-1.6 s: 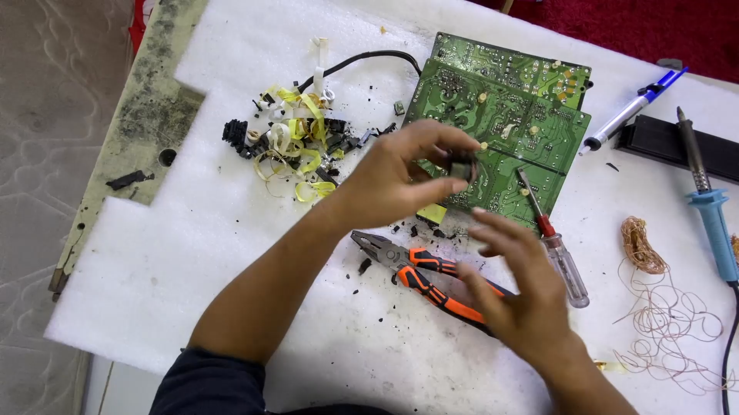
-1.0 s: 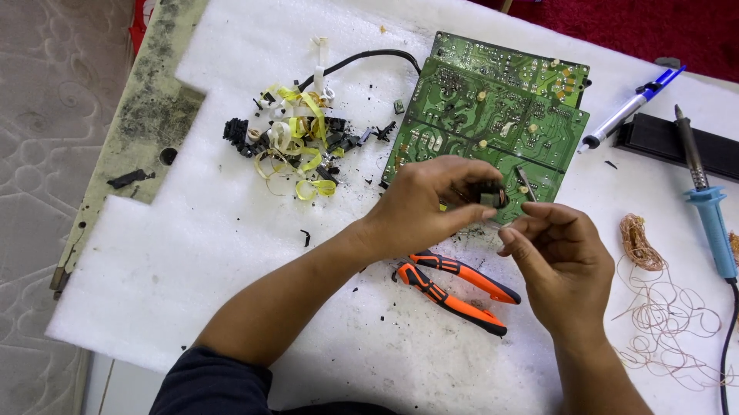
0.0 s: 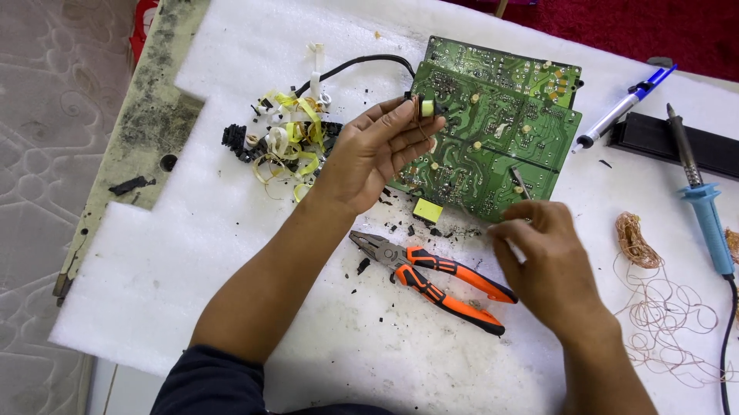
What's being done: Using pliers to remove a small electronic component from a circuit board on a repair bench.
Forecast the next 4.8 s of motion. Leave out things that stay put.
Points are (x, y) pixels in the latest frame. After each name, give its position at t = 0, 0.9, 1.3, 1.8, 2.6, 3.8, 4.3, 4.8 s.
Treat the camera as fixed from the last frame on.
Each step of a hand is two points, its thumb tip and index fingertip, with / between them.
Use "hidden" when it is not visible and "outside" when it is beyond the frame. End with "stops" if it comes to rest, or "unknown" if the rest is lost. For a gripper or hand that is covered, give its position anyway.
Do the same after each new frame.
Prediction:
small black transformer with copper winding: (427, 108) (508, 204) (488, 184) (445, 148) (469, 162) (495, 214) (491, 222) (497, 211)
thin copper wire strand: (460, 190) (544, 232) (521, 197) (662, 242) (606, 242) stops
left hand: (408, 112)/(411, 104) (500, 224)/(503, 184) (483, 197)/(485, 167) (436, 144)/(440, 120) (462, 182)/(465, 123) (484, 229)/(506, 183) (486, 239)/(501, 190) (482, 223)/(505, 195)
right hand: (490, 241)/(492, 231) (495, 238)/(543, 175) (552, 208)/(539, 194) (689, 211)/(679, 196) (646, 201)/(656, 173) (497, 230)/(510, 209) (501, 238)/(502, 214) (503, 225)/(516, 199)

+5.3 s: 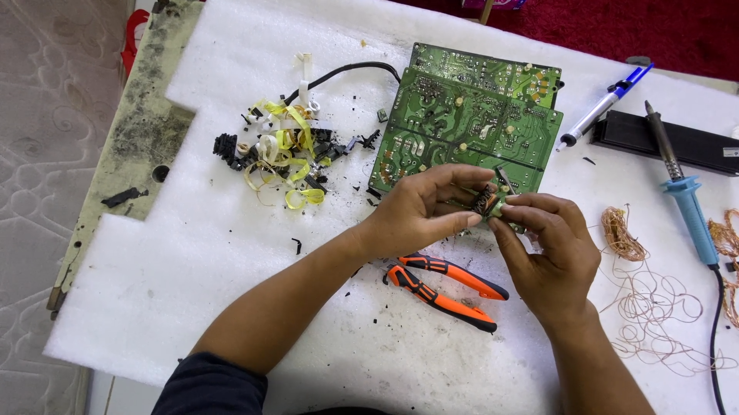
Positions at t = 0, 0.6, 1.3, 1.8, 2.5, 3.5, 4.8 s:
small black transformer with copper winding: (487, 202) (477, 190) (429, 154) (419, 140) (424, 126) (426, 125) hidden
orange and black pliers: (410, 270) (410, 270) (411, 266) (482, 218) (478, 211) (475, 219) (451, 217)
left hand: (476, 222)/(492, 178) (468, 205)/(485, 175) (421, 136)/(423, 147) (402, 119)/(428, 119) (419, 145)/(426, 102) (423, 153)/(420, 100) (400, 118)/(392, 174)
right hand: (497, 220)/(509, 208) (483, 231)/(507, 218) (437, 304)/(444, 281) (517, 257)/(491, 242) (515, 250)/(481, 223) (511, 248)/(484, 246) (455, 245)/(473, 232)

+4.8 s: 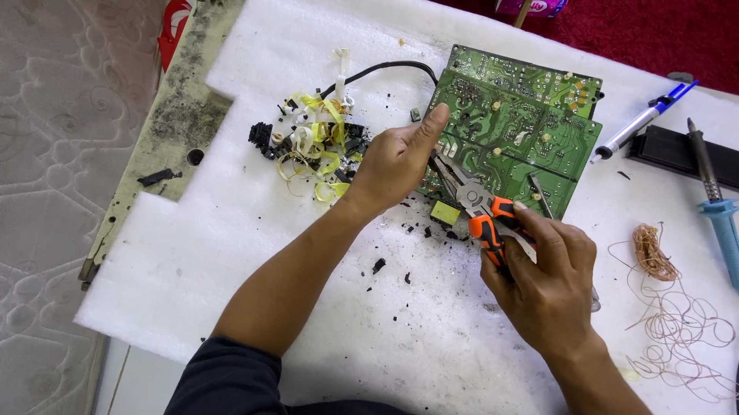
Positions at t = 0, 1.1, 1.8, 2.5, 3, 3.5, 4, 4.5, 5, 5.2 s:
small black transformer with copper winding: hidden (430, 151) (434, 157) (420, 157) (426, 156) (452, 143) (462, 154) hidden hidden hidden
orange and black pliers: (491, 219) (473, 238) (474, 239) (462, 241) (475, 240) (495, 234) (499, 225) (500, 226) (498, 230) (495, 233)
left hand: (443, 117)/(427, 173) (428, 122)/(441, 146) (435, 135)/(439, 157) (398, 126)/(425, 152) (412, 115)/(448, 148) (456, 133)/(458, 128) (464, 133)/(457, 153) (475, 148)/(471, 163) (470, 148)/(455, 174) (466, 138)/(461, 173)
right hand: (483, 249)/(504, 237) (494, 278)/(481, 276) (492, 279)/(479, 269) (481, 276)/(461, 273) (501, 277)/(467, 251) (501, 280)/(480, 257) (479, 272)/(497, 261) (480, 262)/(508, 258) (473, 251)/(520, 207) (472, 252)/(516, 212)

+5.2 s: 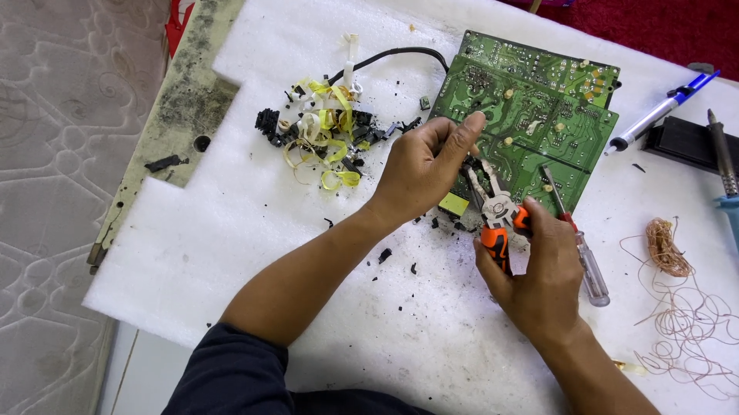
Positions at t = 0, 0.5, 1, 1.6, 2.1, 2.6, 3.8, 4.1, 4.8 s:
small black transformer with copper winding: hidden hidden hidden (477, 157) (447, 135) (469, 154) (459, 162) hidden hidden
orange and black pliers: (503, 224) (511, 226) (507, 225) (498, 224) (516, 223) (493, 247) (487, 228) (488, 211) (477, 221)
left hand: (478, 124)/(471, 161) (470, 133)/(455, 188) (467, 128)/(460, 173) (461, 139)/(463, 179) (445, 101)/(449, 151) (467, 126)/(449, 176) (493, 160)/(456, 172) (457, 125)/(455, 159) (429, 127)/(437, 159)
right hand: (480, 243)/(526, 202) (489, 241)/(535, 200) (480, 246)/(516, 198) (489, 246)/(485, 210) (512, 253)/(496, 227) (480, 272)/(462, 252) (445, 298)/(523, 199) (478, 264)/(534, 194) (465, 270)/(493, 200)

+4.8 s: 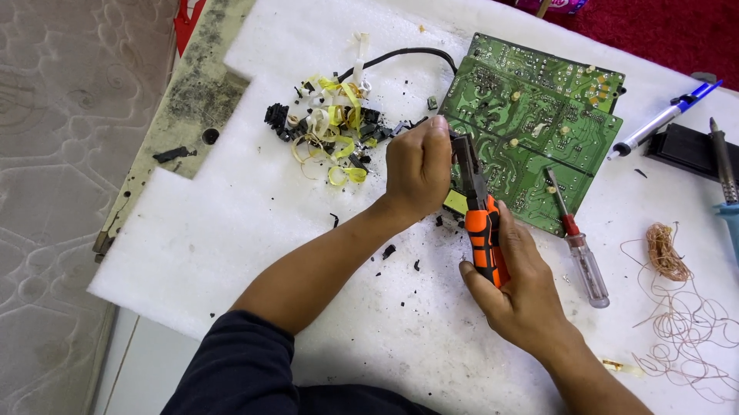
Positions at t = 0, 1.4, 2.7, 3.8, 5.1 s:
orange and black pliers: (482, 219) (490, 207) (486, 208) (491, 208) (503, 231)
left hand: (439, 124)/(445, 157) (426, 99)/(468, 140) (425, 108)/(458, 140) (433, 97)/(467, 149) (474, 124)/(454, 171)
right hand: (468, 267)/(498, 200) (477, 244)/(527, 194) (474, 259)/(516, 195) (523, 286)/(474, 225) (494, 289)/(504, 278)

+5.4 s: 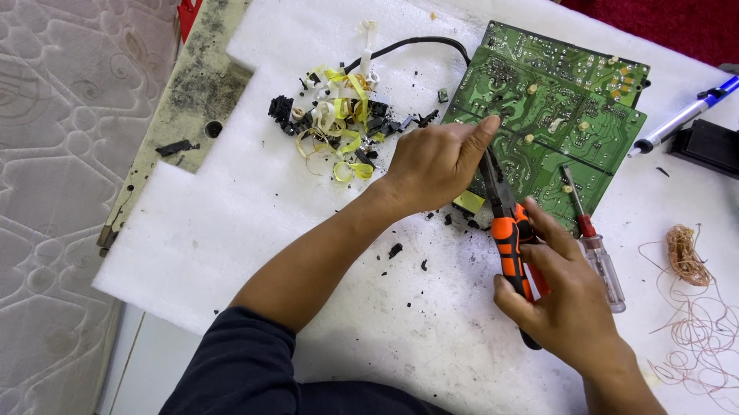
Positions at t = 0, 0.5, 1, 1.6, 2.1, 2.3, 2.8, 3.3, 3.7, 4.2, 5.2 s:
small black transformer with copper winding: hidden hidden hidden hidden (484, 160) (484, 160) (472, 147) (460, 134) (477, 153) (467, 140) hidden
orange and black pliers: (508, 225) (500, 216) (510, 219) (512, 233) (509, 226) (509, 226) (507, 226) (509, 227) (496, 236) (617, 219) (512, 270)
left hand: (491, 127)/(464, 168) (481, 116)/(461, 174) (492, 131)/(469, 174) (481, 127)/(469, 178) (478, 126)/(467, 181) (477, 126)/(467, 182) (494, 133)/(471, 166) (458, 90)/(479, 133) (472, 108)/(497, 153) (474, 135)/(486, 117) (545, 207)/(566, 194)
right hand: (502, 280)/(515, 266) (479, 259)/(502, 248) (484, 261)/(541, 203) (499, 266)/(525, 211) (503, 262)/(489, 241) (507, 260)/(490, 243) (511, 264)/(502, 250) (533, 272)/(504, 252) (525, 280)/(496, 259) (638, 276)/(603, 244) (528, 251)/(549, 233)

